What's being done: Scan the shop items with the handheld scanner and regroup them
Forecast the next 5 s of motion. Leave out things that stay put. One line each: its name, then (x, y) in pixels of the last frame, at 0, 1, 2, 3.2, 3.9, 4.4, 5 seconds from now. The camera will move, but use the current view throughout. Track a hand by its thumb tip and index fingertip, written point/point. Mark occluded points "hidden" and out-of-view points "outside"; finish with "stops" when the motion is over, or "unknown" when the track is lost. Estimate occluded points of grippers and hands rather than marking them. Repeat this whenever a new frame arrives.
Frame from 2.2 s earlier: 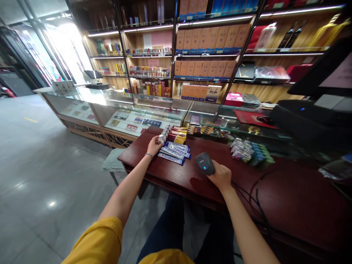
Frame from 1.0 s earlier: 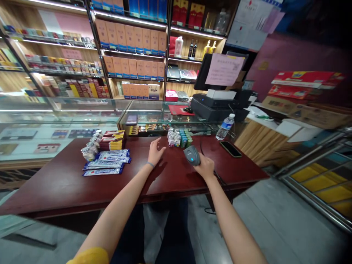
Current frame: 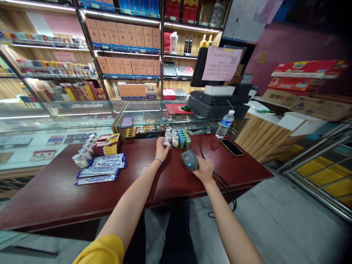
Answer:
gray handheld barcode scanner: (190, 160) (160, 173) (157, 167) (147, 172) (148, 171) (155, 167) (185, 161)
small silver-capped candy bottle: (166, 143) (142, 152) (69, 157) (72, 170) stops
left hand: (169, 147)/(164, 139) (140, 154)/(141, 148) (75, 162)/(66, 154) (77, 173)/(69, 167) (79, 173)/(70, 166) (75, 171)/(63, 164) (153, 152)/(148, 143)
right hand: (193, 164)/(194, 157) (165, 177)/(164, 168) (160, 171)/(160, 162) (150, 174)/(151, 166) (152, 174)/(152, 165) (158, 170)/(159, 162) (188, 166)/(189, 158)

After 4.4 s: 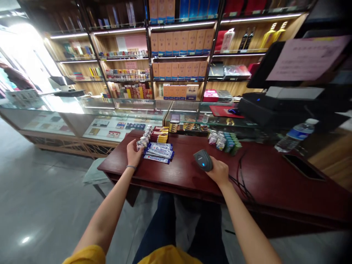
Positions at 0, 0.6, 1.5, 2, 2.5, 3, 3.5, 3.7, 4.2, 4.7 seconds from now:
gray handheld barcode scanner: (203, 161) (236, 164) (241, 166) (240, 165) (216, 166) (201, 172) (204, 168) (203, 165) stops
small silver-capped candy bottle: (212, 139) (212, 139) (214, 137) (213, 147) (186, 147) (180, 149) (164, 144) (149, 145) (136, 151) (137, 152)
left hand: (143, 147)/(137, 140) (202, 147)/(198, 138) (226, 150)/(225, 139) (217, 150)/(211, 140) (186, 148)/(185, 140) (179, 148)/(180, 142) (166, 149)/(161, 139) (153, 150)/(147, 143) (140, 155)/(134, 150) (142, 155)/(134, 147)
right hand: (206, 165)/(207, 157) (239, 169)/(241, 161) (244, 170)/(247, 163) (244, 170)/(247, 163) (221, 171)/(221, 161) (207, 177)/(206, 169) (208, 172)/(208, 164) (206, 170)/(208, 162) stops

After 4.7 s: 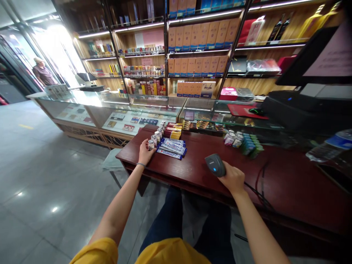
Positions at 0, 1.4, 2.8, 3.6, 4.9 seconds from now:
gray handheld barcode scanner: (216, 165) (259, 167) (253, 169) (224, 171) (216, 165)
small silver-capped candy bottle: (229, 140) (229, 140) (217, 149) (201, 150) (141, 137)
left hand: (156, 149)/(148, 140) (229, 148)/(226, 136) (218, 147)/(215, 139) (201, 148)/(201, 141) (144, 139)/(138, 132)
right hand: (219, 170)/(221, 162) (264, 173)/(267, 167) (257, 174)/(259, 166) (230, 179)/(230, 171) (220, 171)/(221, 163)

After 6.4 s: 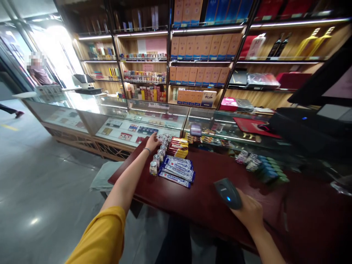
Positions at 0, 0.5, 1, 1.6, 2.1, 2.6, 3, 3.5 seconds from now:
gray handheld barcode scanner: (228, 194) (252, 201) (282, 205) (284, 209) (287, 209) (285, 209) (266, 210) (255, 216)
small silver-capped candy bottle: (252, 166) (252, 166) (252, 166) (252, 166) (253, 164) (241, 171) (220, 173) (219, 173)
left hand: (161, 142)/(157, 133) (183, 139)/(183, 133) (230, 162)/(228, 154) (256, 171)/(256, 157) (257, 170)/(261, 162) (246, 173)/(239, 160) (221, 173)/(221, 163) (220, 172)/(220, 163)
right hand: (232, 197)/(232, 189) (255, 206)/(258, 197) (286, 213)/(289, 204) (291, 215)/(293, 205) (292, 215)/(295, 206) (291, 215)/(293, 206) (272, 219)/(272, 204) (263, 226)/(262, 214)

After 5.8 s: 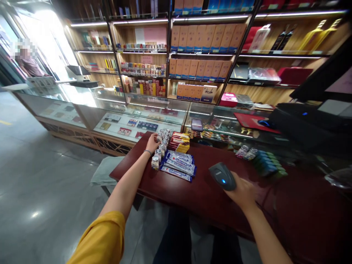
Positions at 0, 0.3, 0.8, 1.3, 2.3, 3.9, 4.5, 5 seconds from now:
gray handheld barcode scanner: (223, 177) (225, 175) (250, 183) (296, 191) (281, 189) (251, 196) (237, 182) (226, 181)
small silver-capped candy bottle: (242, 152) (242, 152) (242, 152) (242, 152) (243, 150) (219, 159) (157, 134) (153, 140)
left hand: (162, 143)/(158, 135) (157, 136)/(154, 130) (197, 141)/(194, 133) (242, 163)/(239, 152) (246, 156)/(247, 145) (219, 161)/(216, 154) (162, 139)/(158, 132) (156, 145)/(153, 138)
right hand: (225, 183)/(227, 173) (228, 181)/(230, 172) (253, 190)/(257, 181) (297, 199)/(306, 194) (287, 194)/(291, 188) (256, 205)/(256, 191) (237, 188)/(241, 179) (226, 185)/(230, 177)

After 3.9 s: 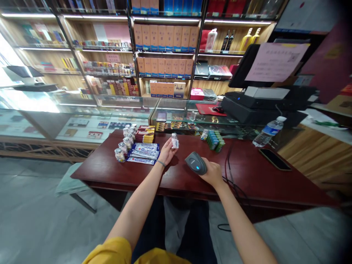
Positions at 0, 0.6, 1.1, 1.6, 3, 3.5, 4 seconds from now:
gray handheld barcode scanner: (196, 164) (187, 156) (179, 157) (181, 157) (214, 156) (218, 154) (217, 155)
small silver-capped candy bottle: (175, 142) (112, 126) (118, 136) (121, 138) stops
left hand: (173, 142)/(173, 138) (117, 130)/(114, 125) (121, 140)/(118, 134) (124, 142)/(122, 136) (179, 137)/(178, 131) (198, 139)/(196, 133) unknown
right hand: (199, 169)/(199, 160) (187, 161)/(189, 153) (179, 160)/(181, 153) (181, 161)/(183, 154) (214, 161)/(218, 156) (220, 158)/(222, 153) (221, 158)/(221, 153)

